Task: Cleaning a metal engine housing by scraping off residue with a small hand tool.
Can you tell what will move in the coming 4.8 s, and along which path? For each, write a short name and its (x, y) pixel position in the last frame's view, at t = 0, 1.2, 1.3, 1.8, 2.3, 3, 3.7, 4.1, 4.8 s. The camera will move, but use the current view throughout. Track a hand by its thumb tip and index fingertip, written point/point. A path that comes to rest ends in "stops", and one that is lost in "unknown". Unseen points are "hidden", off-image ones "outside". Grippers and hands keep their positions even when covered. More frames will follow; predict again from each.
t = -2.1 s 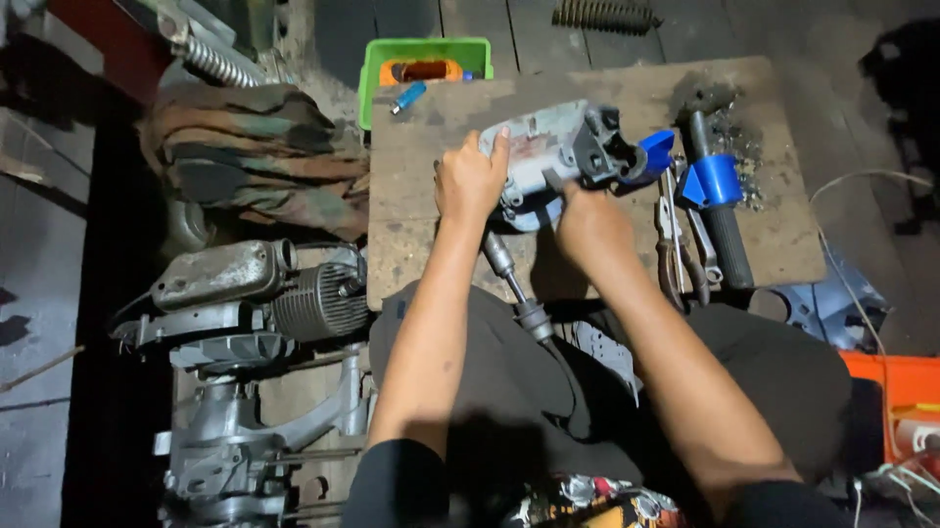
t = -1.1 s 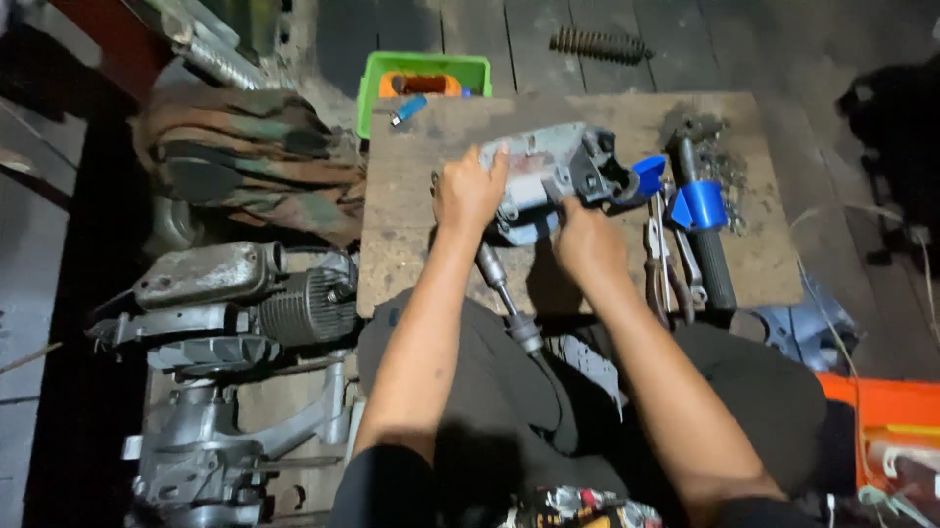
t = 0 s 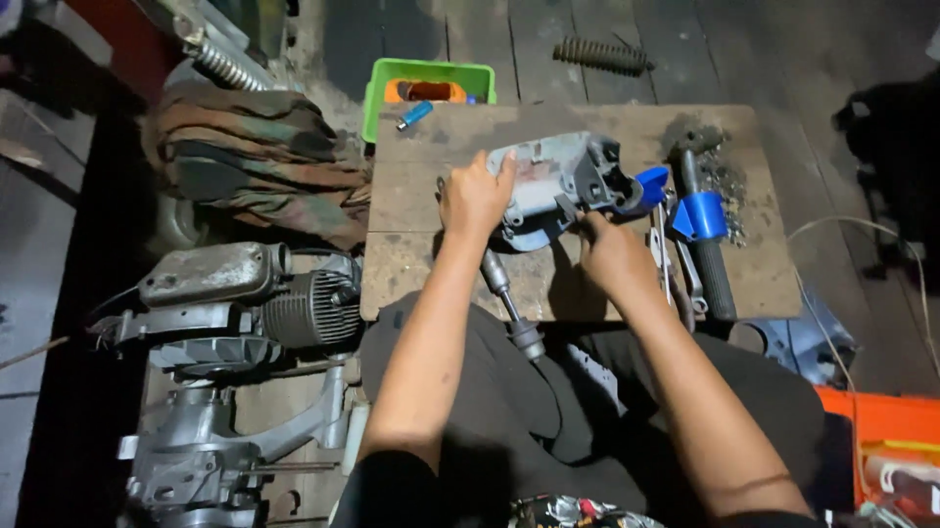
flat metal scraping file: (567, 208) (553, 203) (552, 212) (540, 204) (530, 202) (531, 210) stops
right hand: (589, 242)/(585, 223) (573, 238)/(568, 219) (578, 250)/(568, 227) (562, 239)/(555, 221) (551, 238)/(545, 216) (550, 241)/(545, 222) stops

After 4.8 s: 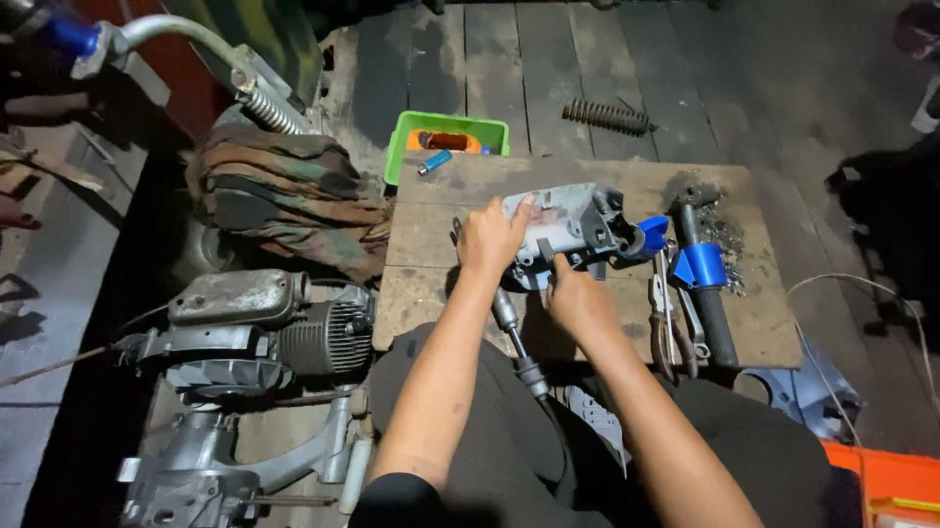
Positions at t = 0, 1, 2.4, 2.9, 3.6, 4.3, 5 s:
flat metal scraping file: (546, 249) (549, 248) (554, 250) (560, 243) (563, 241) (568, 248) (562, 252)
right hand: (558, 285)/(559, 264) (557, 282)/(557, 263) (563, 283)/(565, 264) (568, 273)/(570, 255) (572, 269)/(575, 256) (578, 280)/(582, 264) (569, 290)/(569, 271)

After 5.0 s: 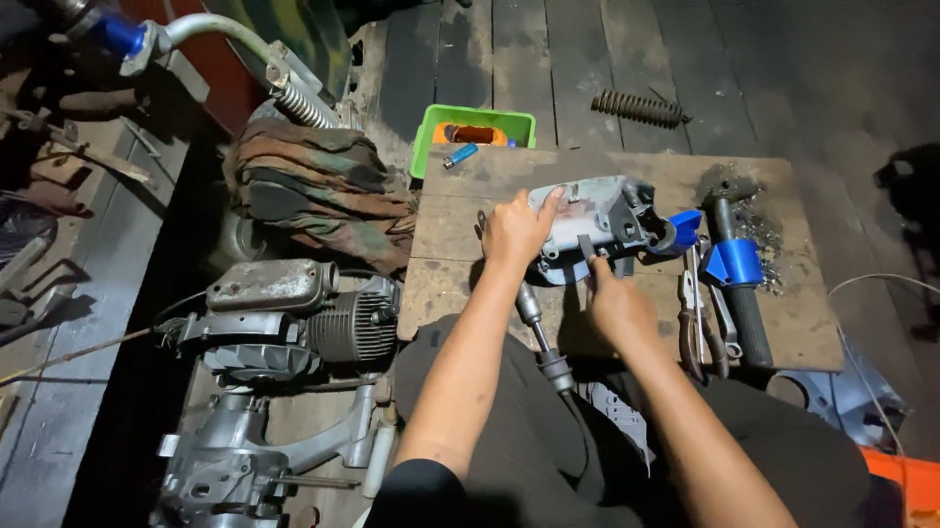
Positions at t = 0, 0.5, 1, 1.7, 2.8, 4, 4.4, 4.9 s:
flat metal scraping file: (587, 248) (574, 242) (566, 250) (566, 252) (567, 247) (574, 243) (579, 248) (589, 237)
right hand: (595, 286)/(594, 268) (584, 277)/(583, 260) (573, 292)/(575, 267) (576, 283)/(573, 267) (576, 278)/(574, 260) (580, 272)/(583, 256) (587, 281)/(586, 262) (594, 267)/(597, 252)

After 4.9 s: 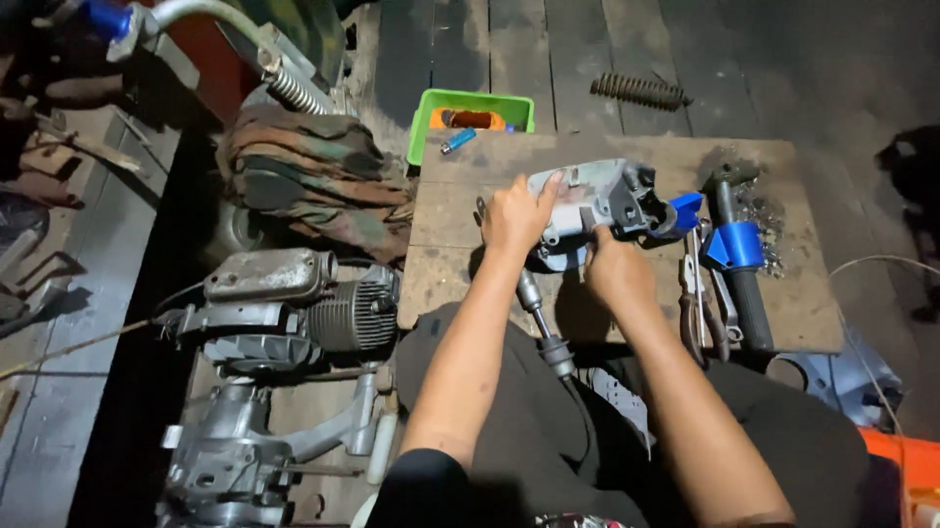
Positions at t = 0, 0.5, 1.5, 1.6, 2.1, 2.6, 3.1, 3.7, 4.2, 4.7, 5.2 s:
flat metal scraping file: (589, 220) (593, 228) (598, 222) (596, 221) (587, 240) (577, 229) (567, 230) (567, 236) (568, 224) (599, 235) (590, 234)
right hand: (594, 250)/(598, 235) (600, 259)/(602, 243) (606, 254)/(607, 239) (605, 248)/(607, 236) (594, 272)/(600, 253) (590, 257)/(590, 242) (579, 263)/(578, 247) (576, 274)/(574, 252) (576, 256)/(580, 241) (606, 263)/(613, 253) (598, 268)/(602, 253)

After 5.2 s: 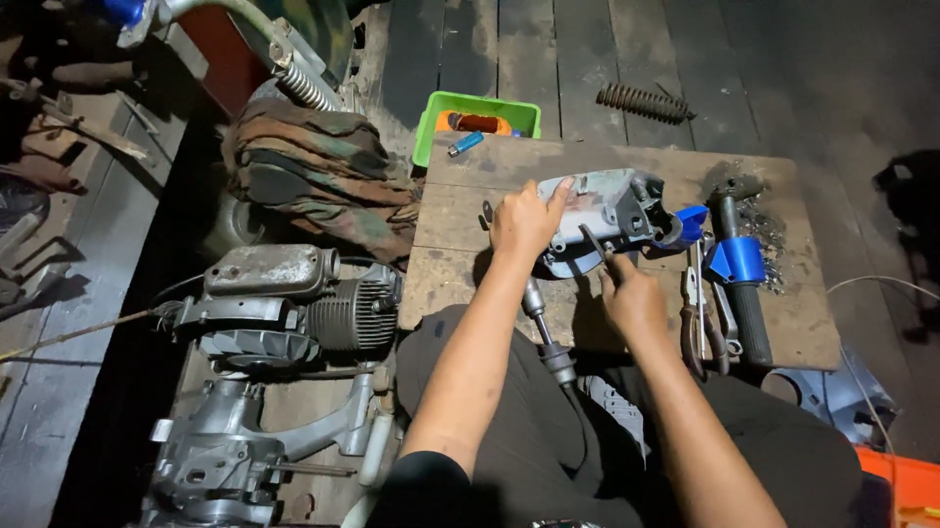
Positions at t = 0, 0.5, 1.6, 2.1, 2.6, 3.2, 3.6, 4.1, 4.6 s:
flat metal scraping file: (595, 243) (586, 237) (583, 242) (581, 241) (580, 248) (576, 242) (575, 244) (573, 248) (577, 239)
right hand: (602, 278)/(607, 263) (598, 272)/(595, 245) (599, 269)/(592, 251) (596, 270)/(589, 251) (595, 279)/(590, 262) (589, 272)/(588, 254) (586, 275)/(586, 258) (584, 281)/(584, 261) (588, 265)/(587, 248)

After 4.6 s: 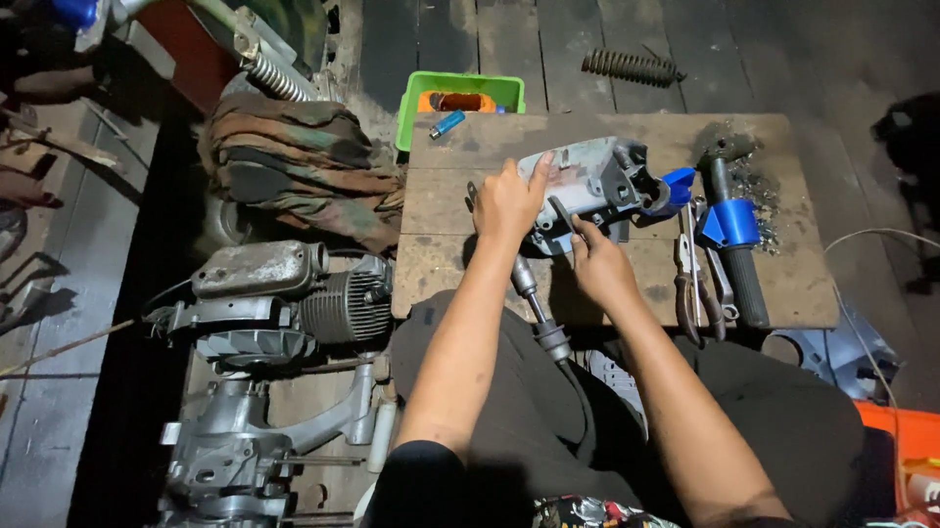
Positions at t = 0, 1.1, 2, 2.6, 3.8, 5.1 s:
right hand: (577, 240)/(575, 223) (580, 241)/(577, 224) (581, 253)/(581, 230) (579, 247)/(581, 229) (596, 253)/(591, 223) (587, 261)/(580, 217)

